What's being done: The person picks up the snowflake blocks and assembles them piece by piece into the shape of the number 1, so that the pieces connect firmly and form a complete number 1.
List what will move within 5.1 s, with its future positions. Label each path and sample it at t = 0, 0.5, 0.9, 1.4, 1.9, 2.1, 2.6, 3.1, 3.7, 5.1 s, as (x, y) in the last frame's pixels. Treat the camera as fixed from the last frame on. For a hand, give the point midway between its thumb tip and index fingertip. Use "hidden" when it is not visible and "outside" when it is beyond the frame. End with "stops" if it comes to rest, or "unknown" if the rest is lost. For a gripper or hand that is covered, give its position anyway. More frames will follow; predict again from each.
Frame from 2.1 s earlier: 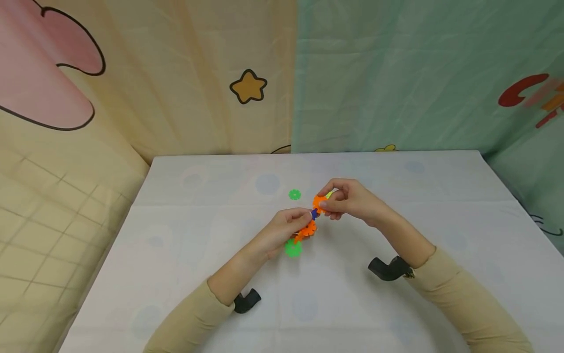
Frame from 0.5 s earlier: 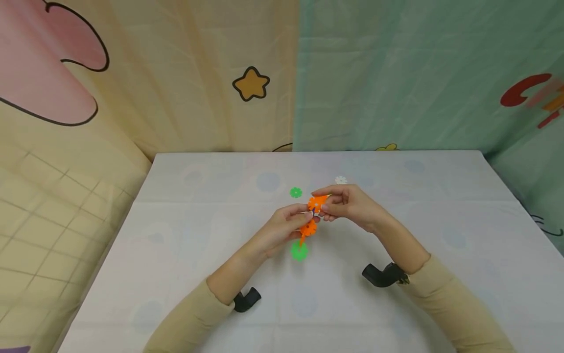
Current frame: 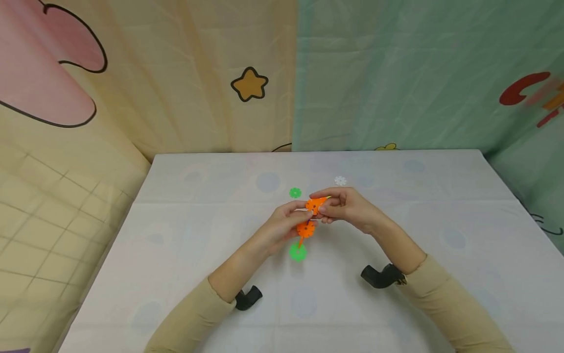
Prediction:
chain of interlocked snowflake blocks: (305, 231) (304, 232) (300, 230) (296, 228) (292, 224) (293, 224) (291, 225) (293, 225) (295, 227) (299, 233)
orange snowflake block: (314, 206) (312, 206) (307, 206) (303, 205) (299, 201) (301, 201) (299, 202) (300, 203) (303, 204) (308, 210)
white snowflake block: (340, 180) (340, 180) (340, 180) (340, 180) (340, 180) (340, 180) (338, 180) (339, 182) (331, 185) (311, 194)
left hand: (312, 211) (313, 212) (308, 210) (302, 210) (298, 205) (299, 205) (296, 204) (298, 205) (301, 206) (306, 212)
right hand: (314, 205) (312, 205) (322, 201) (348, 188) (355, 181) (350, 181) (340, 180) (341, 181) (332, 184) (313, 192)

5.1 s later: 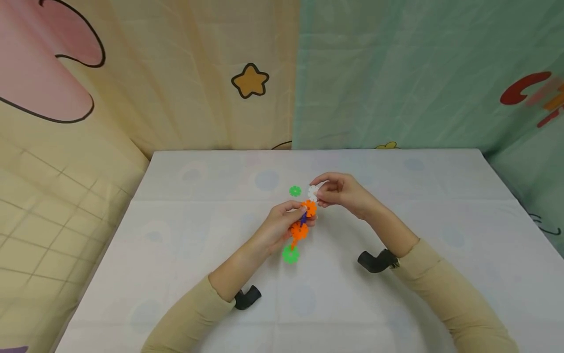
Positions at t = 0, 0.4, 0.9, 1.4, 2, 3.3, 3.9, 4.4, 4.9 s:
white snowflake block: (313, 192) (313, 193) (311, 197) (310, 198) (312, 197) (307, 199) (303, 199) stops
right hand: (314, 191) (314, 191) (311, 197) (309, 199) (311, 197) (311, 196) (332, 184) (334, 189) (334, 192)

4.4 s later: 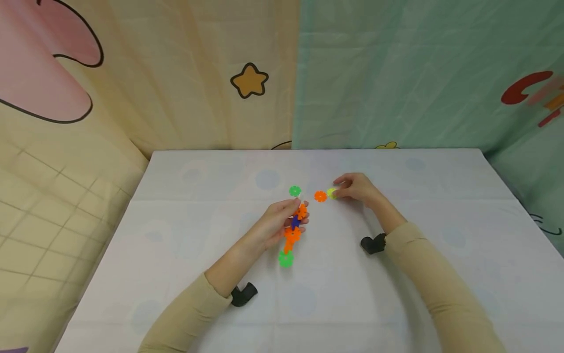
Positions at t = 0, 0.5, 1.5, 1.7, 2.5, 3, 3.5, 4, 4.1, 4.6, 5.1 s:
yellow snowflake block: (332, 193) (334, 191) (334, 190) (328, 186) (310, 188) (310, 192) (308, 193) (305, 189) (304, 189) (302, 191) (304, 186)
right hand: (334, 190) (334, 193) (334, 189) (329, 185) (308, 184) (307, 185) (306, 190) (305, 187) (305, 187) (302, 188) (305, 184)

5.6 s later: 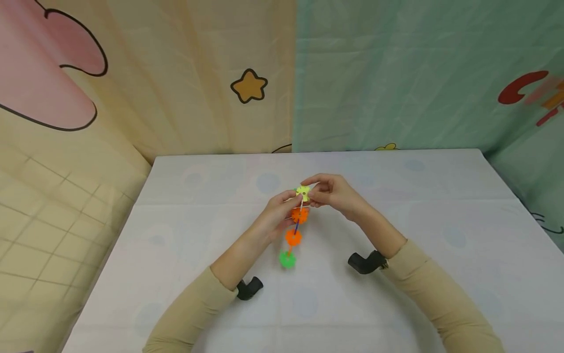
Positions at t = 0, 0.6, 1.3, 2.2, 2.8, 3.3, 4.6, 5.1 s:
chain of interlocked snowflake blocks: (295, 233) (290, 232) (288, 233) (294, 238) (297, 243) (297, 245) (291, 248) (291, 247)
orange snowflake block: (300, 215) (291, 213) (290, 215) (296, 220) (299, 224) (300, 227) (298, 233) (299, 233)
white snowflake block: (301, 204) (292, 202) (290, 204) (297, 208) (301, 213) (303, 216) (301, 222) (302, 222)
yellow snowflake block: (303, 193) (293, 192) (292, 193) (300, 198) (304, 201) (306, 204) (307, 211) (309, 210)
orange snowflake block: (320, 200) (320, 200) (319, 198) (319, 192) (310, 190) (308, 191) (307, 197) (309, 197)
left hand: (302, 197) (292, 194) (290, 196) (297, 201) (300, 206) (301, 209) (303, 214) (305, 213)
right hand: (304, 190) (319, 190) (319, 200) (319, 190) (309, 188) (307, 188) (310, 196) (311, 197)

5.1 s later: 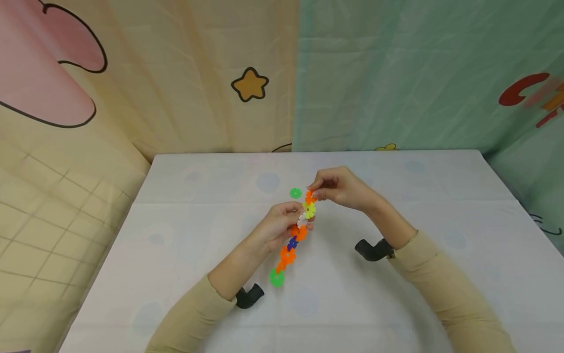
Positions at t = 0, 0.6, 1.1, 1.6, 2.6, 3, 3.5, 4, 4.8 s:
chain of interlocked snowflake blocks: (291, 247) (289, 248) (288, 247) (281, 247) (282, 248) (286, 245) (287, 248) (281, 240) (278, 239)
orange snowflake block: (299, 232) (297, 233) (295, 232) (289, 233) (290, 234) (292, 231) (291, 233) (282, 226) (281, 227)
white snowflake block: (302, 222) (300, 222) (299, 221) (293, 221) (294, 223) (296, 219) (292, 220) (283, 214) (280, 215)
yellow snowflake block: (309, 210) (307, 211) (306, 210) (301, 211) (303, 212) (301, 208) (295, 209) (284, 203) (283, 204)
orange snowflake block: (310, 197) (308, 198) (307, 198) (304, 198) (304, 201) (301, 195) (296, 196) (285, 191) (283, 191)
left hand: (306, 213) (304, 213) (303, 213) (299, 213) (299, 215) (300, 205) (297, 197) (285, 192) (283, 192)
right hand: (311, 197) (310, 197) (309, 199) (306, 198) (305, 201) (301, 196) (294, 195) (296, 185) (293, 193)

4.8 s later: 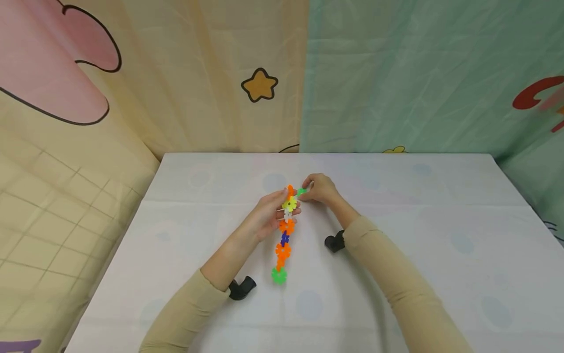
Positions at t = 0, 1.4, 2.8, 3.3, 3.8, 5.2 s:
chain of interlocked snowflake blocks: (285, 239) (287, 240) (290, 249) (288, 247) (287, 246) (299, 221)
orange snowflake block: (287, 227) (290, 227) (295, 236) (293, 235) (293, 235) (298, 209)
white snowflake block: (287, 215) (292, 216) (297, 224) (296, 223) (296, 225) (296, 198)
yellow snowflake block: (290, 204) (294, 204) (302, 213) (302, 213) (304, 214) (296, 187)
orange snowflake block: (291, 191) (295, 192) (304, 199) (305, 200) (305, 202) (293, 176)
green snowflake block: (301, 192) (308, 190) (306, 189) (308, 190) (309, 193) (292, 168)
left hand: (290, 192) (294, 193) (304, 202) (304, 200) (307, 203) (289, 172)
right hand: (300, 194) (307, 189) (302, 186) (304, 186) (306, 188) (302, 227)

